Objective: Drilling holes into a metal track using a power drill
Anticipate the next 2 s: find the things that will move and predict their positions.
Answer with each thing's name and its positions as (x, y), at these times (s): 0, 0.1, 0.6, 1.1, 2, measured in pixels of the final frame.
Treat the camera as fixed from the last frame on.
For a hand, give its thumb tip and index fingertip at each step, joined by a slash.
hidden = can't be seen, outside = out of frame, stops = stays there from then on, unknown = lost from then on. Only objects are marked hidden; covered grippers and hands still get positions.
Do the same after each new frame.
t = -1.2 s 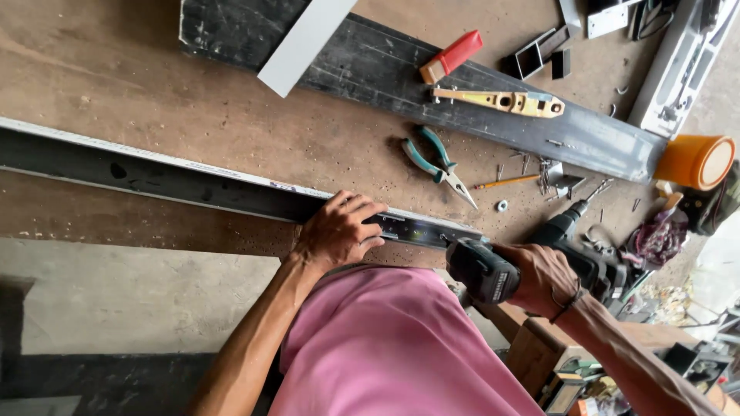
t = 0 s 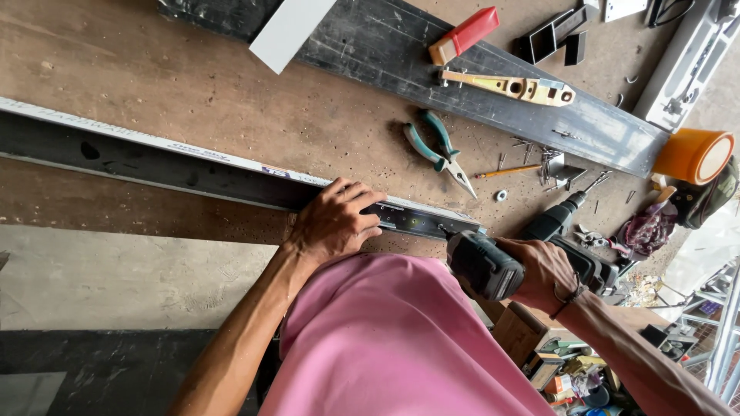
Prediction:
black cordless impact driver: (493, 267) (491, 269) (491, 266) (518, 282) (695, 290)
left hand: (379, 230)/(369, 225) (379, 230)/(368, 225) (380, 231)/(369, 226) (387, 232)/(388, 196) (387, 229)/(393, 198)
right hand: (499, 282)/(488, 253) (498, 280)/(486, 252) (497, 272)/(490, 254) (523, 297)/(510, 250) (679, 270)/(695, 275)

